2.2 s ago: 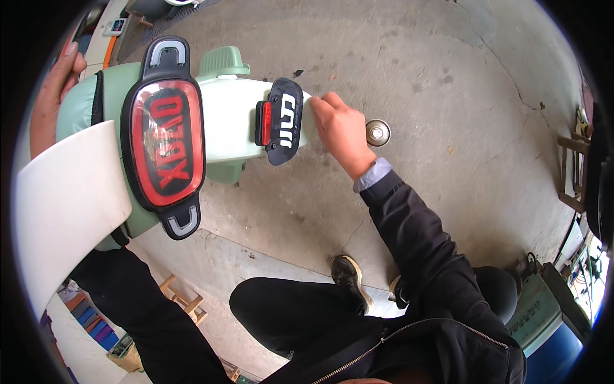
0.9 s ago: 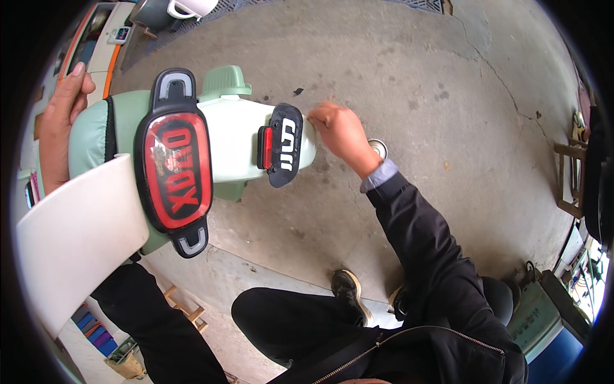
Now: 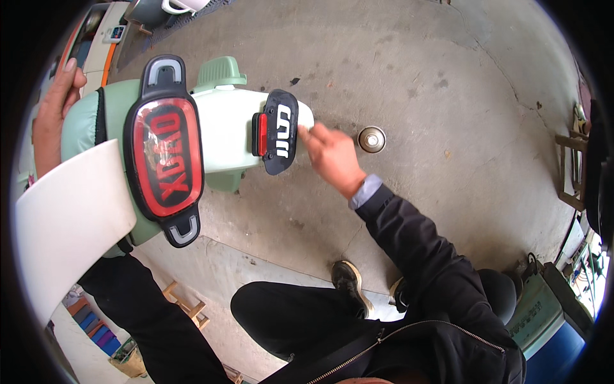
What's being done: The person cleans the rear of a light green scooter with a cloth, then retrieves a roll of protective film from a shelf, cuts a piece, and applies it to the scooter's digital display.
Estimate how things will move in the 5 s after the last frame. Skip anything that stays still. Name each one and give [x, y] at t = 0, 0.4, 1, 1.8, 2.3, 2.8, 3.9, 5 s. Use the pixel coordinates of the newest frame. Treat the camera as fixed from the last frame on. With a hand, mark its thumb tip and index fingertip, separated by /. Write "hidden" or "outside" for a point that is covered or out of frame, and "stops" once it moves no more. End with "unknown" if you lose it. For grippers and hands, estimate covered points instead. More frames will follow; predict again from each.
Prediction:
aerosol spray can: [371, 139] [371, 139] [371, 139] [371, 139] [362, 162] [409, 364] outside hidden
left hand: [72, 74]/[81, 84] [74, 72]/[80, 83] [76, 63]/[85, 82] [95, 122]/[111, 124] [78, 120]/[98, 117] [184, 245]/[209, 252] outside unknown
right hand: [311, 146]/[301, 131] [314, 146]/[302, 131] [310, 156]/[318, 157] [369, 169]/[381, 140] [362, 174]/[360, 132] [386, 377]/[446, 345] outside unknown

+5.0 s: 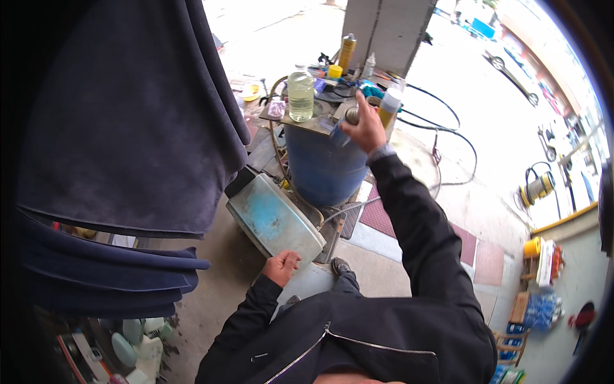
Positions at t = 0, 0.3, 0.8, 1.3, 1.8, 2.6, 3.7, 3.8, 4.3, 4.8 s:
aerosol spray can: [344, 127] [340, 93] [346, 97] [348, 97] [348, 97] [348, 97] [348, 97] [348, 97] [348, 97] hidden
navy blue towel: [110, 278] [110, 278] [110, 278] [110, 278] [75, 240] [140, 335] outside outside [176, 352] [144, 311]
left hand: [293, 256]/[296, 262] [273, 254]/[282, 260] [270, 239]/[279, 246] [153, 284]/[150, 278] [118, 280]/[112, 281] [256, 371]/[250, 367] outside outside [158, 358]/[162, 342] [139, 339]/[151, 329]
right hand: [342, 124]/[360, 93] [337, 93]/[346, 71] [335, 95]/[347, 73] [319, 107]/[323, 78] [267, 191]/[256, 174] unknown

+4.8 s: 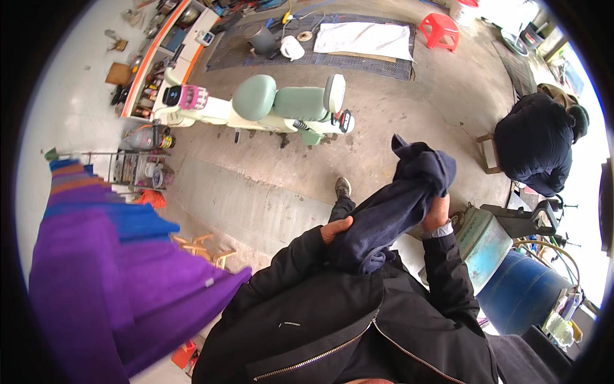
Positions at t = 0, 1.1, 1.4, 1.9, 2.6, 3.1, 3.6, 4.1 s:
navy blue towel: [395, 204] [354, 141] [361, 148] [360, 138] [362, 145] [361, 141] [362, 137] [368, 141]
left hand: [349, 216]/[373, 225] [369, 148]/[369, 151] [369, 146]/[370, 149] [372, 142]/[371, 145] [367, 142]/[370, 145] [367, 142]/[368, 146] [368, 139]/[371, 139] [370, 145]/[374, 146]
right hand: [438, 174]/[424, 163] [352, 122]/[353, 117] [349, 138]/[348, 134] [346, 124]/[346, 118] [344, 139]/[341, 135] [343, 132]/[342, 126] [351, 120]/[350, 114] [354, 123]/[354, 118]

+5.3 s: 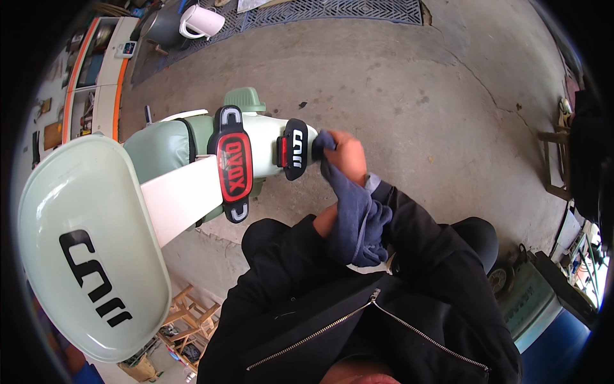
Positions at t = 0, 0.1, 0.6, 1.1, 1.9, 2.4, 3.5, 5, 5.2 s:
navy blue towel: [355, 213] [352, 205] [353, 224] [345, 220] [351, 223] [351, 223] [321, 225] [335, 198] [341, 200]
left hand: [364, 207]/[370, 213] [360, 200]/[366, 206] [361, 212]/[368, 218] [354, 210]/[359, 215] [354, 215]/[363, 212] [360, 231]/[367, 224] [348, 228]/[361, 231] [344, 199]/[356, 209] [346, 196]/[357, 209]
right hand: [325, 150]/[323, 136] [321, 145]/[317, 129] [320, 184]/[313, 178] [311, 167]/[310, 158] [310, 167]/[310, 160] [304, 166]/[302, 155] [264, 167]/[253, 144] [313, 134]/[316, 116] [314, 143]/[311, 127]

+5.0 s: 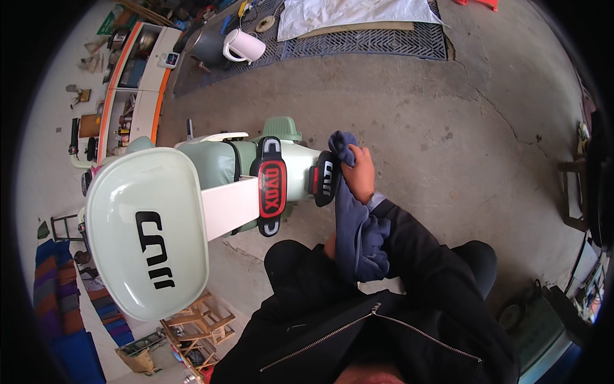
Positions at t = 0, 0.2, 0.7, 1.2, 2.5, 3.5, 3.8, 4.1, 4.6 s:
navy blue towel: [358, 226] [363, 228] [375, 231] [377, 243] [378, 233] stops
left hand: [365, 227]/[375, 238] [368, 225]/[376, 237] [377, 229]/[387, 239] [382, 240]/[392, 236] [377, 243]/[385, 232] [373, 236]/[386, 238] [372, 237]/[386, 238] [374, 242]/[386, 237] [375, 243]/[385, 237]
right hand: [344, 165]/[347, 149] [343, 174]/[342, 159] [350, 170]/[351, 158] [350, 192]/[355, 192] [352, 164]/[348, 175] stops

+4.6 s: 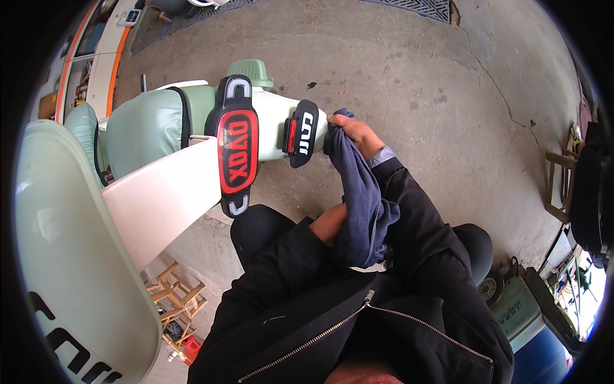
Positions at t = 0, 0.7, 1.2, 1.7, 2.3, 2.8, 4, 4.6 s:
navy blue towel: [362, 200] [369, 222] [366, 222] [365, 221] [362, 220] [362, 220] [368, 219] [366, 223]
left hand: [363, 213]/[373, 206] [368, 224]/[379, 219] [365, 225]/[377, 224] [363, 221]/[375, 221] [364, 231]/[375, 218] [359, 213]/[374, 220] [369, 232]/[375, 221] [369, 232]/[380, 226]
right hand: [331, 119]/[326, 127] [322, 154]/[320, 143] [324, 142]/[328, 139] [322, 158]/[326, 156] [321, 144]/[323, 148] [321, 146]/[320, 147] [334, 141]/[336, 136] [330, 147]/[332, 142]

